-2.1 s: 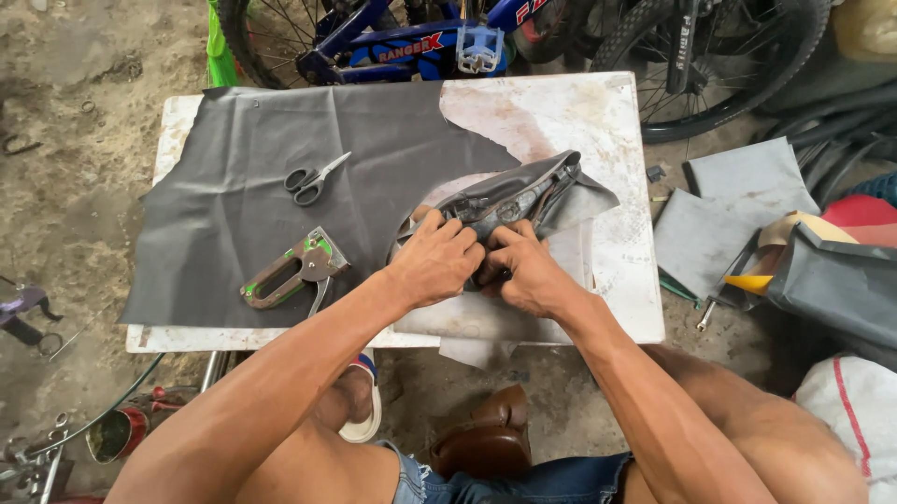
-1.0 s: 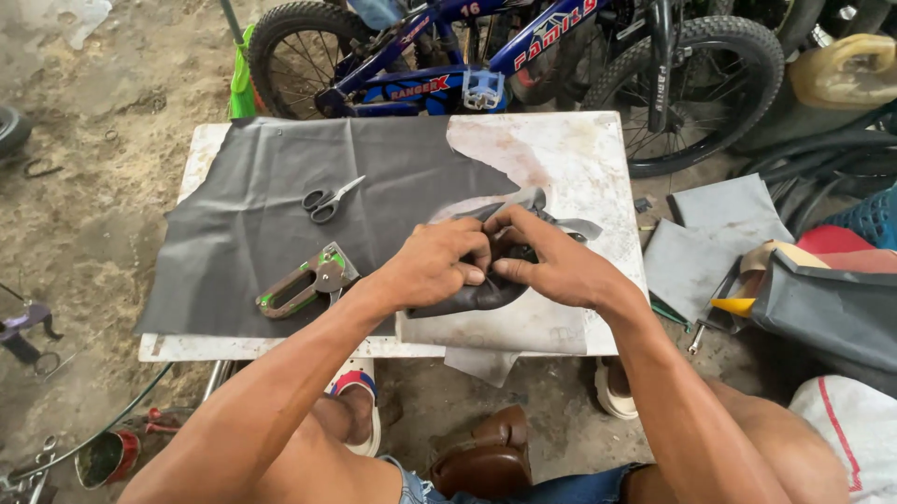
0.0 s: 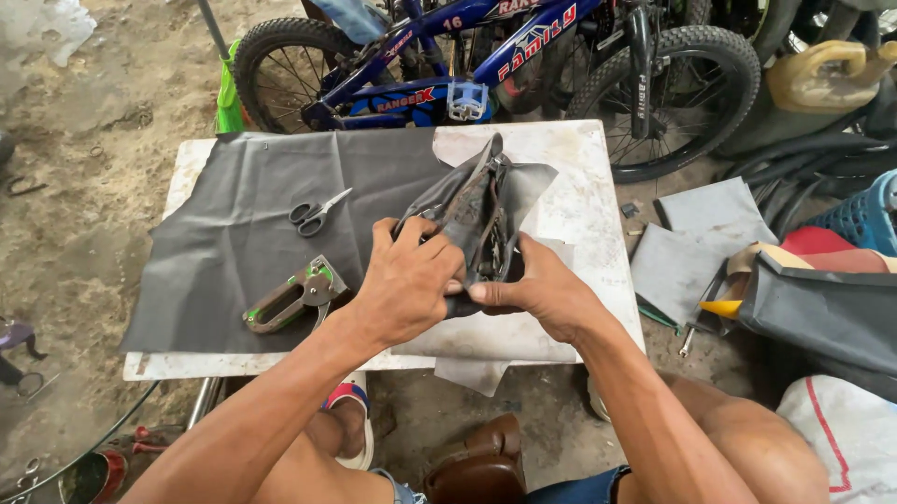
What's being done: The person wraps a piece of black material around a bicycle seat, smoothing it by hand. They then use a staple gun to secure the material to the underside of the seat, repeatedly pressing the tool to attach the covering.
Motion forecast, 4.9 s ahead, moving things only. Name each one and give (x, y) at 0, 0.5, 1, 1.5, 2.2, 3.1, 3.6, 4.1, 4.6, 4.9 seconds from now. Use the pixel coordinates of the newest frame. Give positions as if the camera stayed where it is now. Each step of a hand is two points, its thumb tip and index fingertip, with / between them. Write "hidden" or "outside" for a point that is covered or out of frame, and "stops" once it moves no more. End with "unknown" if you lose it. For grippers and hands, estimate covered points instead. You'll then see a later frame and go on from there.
bicycle seat wrapped in black vinyl: (474, 224) (473, 218) (479, 217) (473, 232) (469, 225) (474, 240) (490, 193) (525, 183) (519, 201) (500, 209)
left hand: (451, 282)/(451, 276) (464, 301)/(452, 284) (453, 300)/(454, 282) (472, 310)/(468, 274) (463, 304)/(464, 277) (454, 304)/(462, 294) (460, 282)/(472, 255) (492, 308)/(509, 264) (476, 313)/(504, 299) (469, 340)/(512, 328)
right hand: (473, 287)/(481, 248) (450, 322)/(484, 249) (461, 305)/(476, 235) (467, 306)/(465, 267) (475, 311)/(473, 265) (481, 308)/(471, 285) (490, 291)/(483, 251) (509, 290)/(509, 230) (525, 275)/(509, 244) (523, 276)/(515, 252)

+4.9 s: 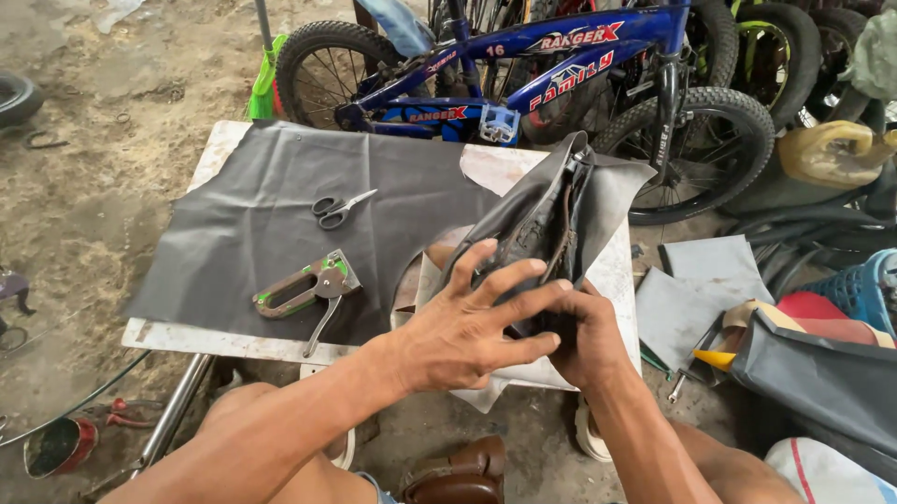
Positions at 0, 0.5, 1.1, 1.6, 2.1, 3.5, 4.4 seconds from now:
bicycle seat wrapped in black vinyl: (540, 231) (541, 237) (534, 234) (522, 239) (521, 238) (521, 244) (524, 245)
left hand: (495, 352)/(542, 344) (491, 353)/(515, 343) (500, 337)/(516, 339) (485, 327)/(495, 317) (483, 318)/(495, 298) (486, 321)/(486, 315) (498, 352)/(507, 337)
right hand: (552, 298)/(545, 274) (552, 311)/(547, 284) (540, 291)/(536, 261) (525, 319)/(517, 269) (511, 309)/(509, 264) (494, 331)/(496, 292) (519, 292)/(508, 285)

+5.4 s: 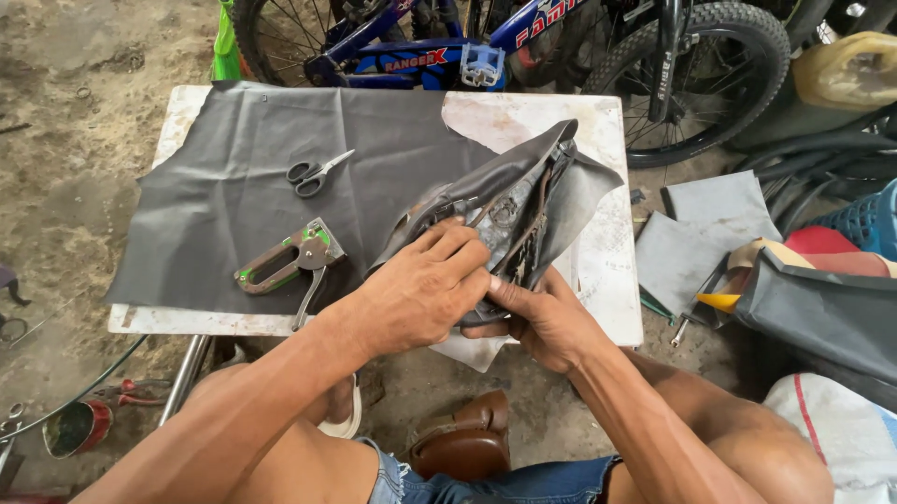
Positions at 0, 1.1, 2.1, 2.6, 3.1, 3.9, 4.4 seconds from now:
bicycle seat wrapped in black vinyl: (510, 217) (484, 233) (549, 199) (533, 202) (559, 197) (557, 204) (553, 207)
green and metal staple gun: (294, 258) (294, 258) (292, 251) (288, 256) (295, 261) (459, 346) (459, 319)
left hand: (464, 303)/(476, 282) (463, 318)/(471, 304) (326, 271)/(315, 253) (337, 301)/(311, 267) (328, 307)/(292, 252) (474, 376)/(458, 350) (493, 342)/(480, 327)
right hand: (492, 281)/(480, 262) (470, 326)/(466, 285) (543, 250)/(543, 246) (530, 252)/(534, 249) (525, 253)/(545, 238) (517, 257)/(527, 240) (518, 260)/(529, 232)

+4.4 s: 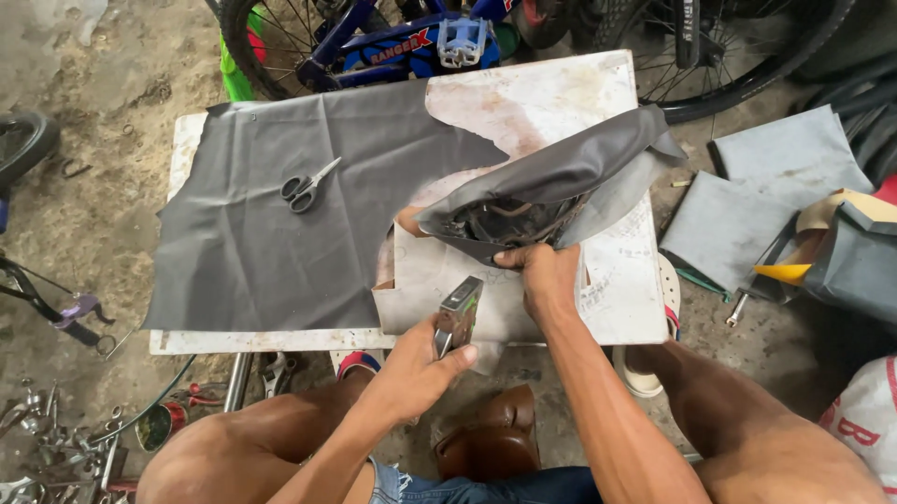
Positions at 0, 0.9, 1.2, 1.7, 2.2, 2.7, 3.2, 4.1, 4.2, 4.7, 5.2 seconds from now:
bicycle seat wrapped in black vinyl: (540, 193) (534, 183) (511, 185) (488, 194) (483, 204) (471, 234) stops
green and metal staple gun: (453, 322) (451, 306) (339, 257) (342, 262) (335, 273) stops
left hand: (473, 351)/(467, 332) (475, 304)/(460, 314) (374, 280)/(333, 278) (342, 268)/(329, 253) (438, 292)/(454, 257) (436, 303)/(447, 299) (436, 313)/(431, 274) (439, 295)/(439, 286) (436, 298)/(434, 288) (455, 310)/(450, 292) (443, 299)/(443, 287)
right hand: (505, 256)/(519, 223) (508, 239)/(514, 234) (510, 226)/(512, 232) (494, 244)/(495, 238) (488, 239)/(491, 218) (483, 251)/(476, 246) (468, 265)/(481, 264) (481, 285)/(467, 260) (481, 287)/(469, 261) (487, 284)/(462, 272) (497, 283)/(471, 287)

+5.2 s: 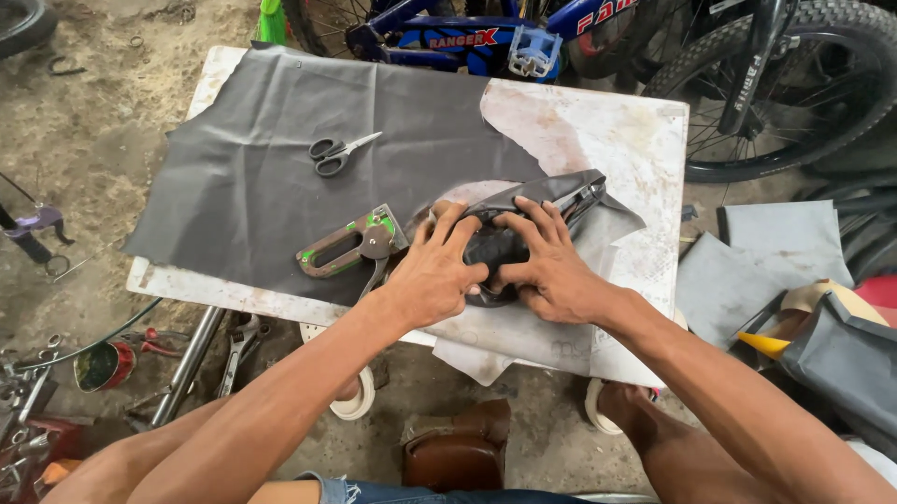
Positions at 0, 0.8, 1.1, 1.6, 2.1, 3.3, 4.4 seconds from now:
bicycle seat wrapped in black vinyl: (512, 235) (518, 229) (520, 227) (519, 228) (518, 224) (519, 227) (519, 217)
green and metal staple gun: (355, 242) (355, 242) (355, 242) (355, 242) (355, 242) (353, 253) (431, 327)
left hand: (473, 295)/(475, 282) (483, 284)/(483, 269) (478, 283)/(485, 270) (479, 277)/(486, 268) (487, 285)/(481, 271) (379, 317)/(347, 258) (467, 321)/(448, 331)
right hand: (530, 291)/(504, 289) (477, 310)/(493, 272) (483, 312)/(490, 269) (480, 305)/(487, 269) (482, 295)/(492, 268) (486, 268)/(506, 261) (480, 267)/(495, 260)

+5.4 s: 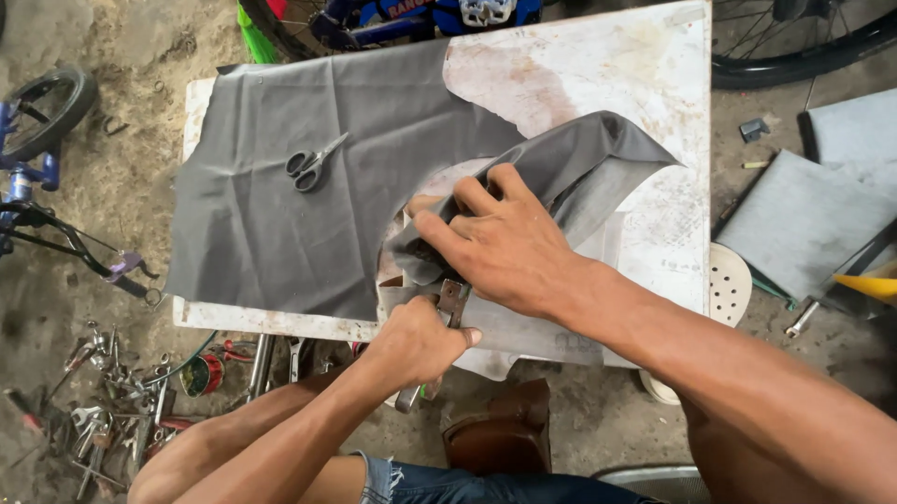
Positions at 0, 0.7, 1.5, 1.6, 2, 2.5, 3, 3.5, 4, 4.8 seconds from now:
bicycle seat wrapped in black vinyl: (526, 196) (528, 204) (525, 204) (523, 203) (518, 227) (513, 245) (505, 244) (502, 239) (501, 231) (493, 228)
green and metal staple gun: (436, 336) (442, 340) (439, 327) (442, 323) (430, 356) (317, 329) (254, 327) (341, 350) (447, 408) (463, 409)
left hand: (475, 335)/(437, 344) (481, 340)/(452, 335) (458, 332)/(434, 337) (462, 333)/(430, 337) (461, 358)/(433, 378) (338, 369)/(336, 343) (284, 325)/(245, 350) (358, 375)/(339, 363) (450, 441)/(425, 420) (476, 443)/(445, 428)
right hand: (466, 248)/(423, 210) (474, 269)/(430, 211) (466, 260)/(437, 221) (464, 259)/(435, 224) (487, 249)/(447, 216) (486, 245)/(474, 230) (487, 249)/(481, 233) (468, 251)/(477, 233) (452, 319)/(450, 266) (465, 304)/(481, 282)

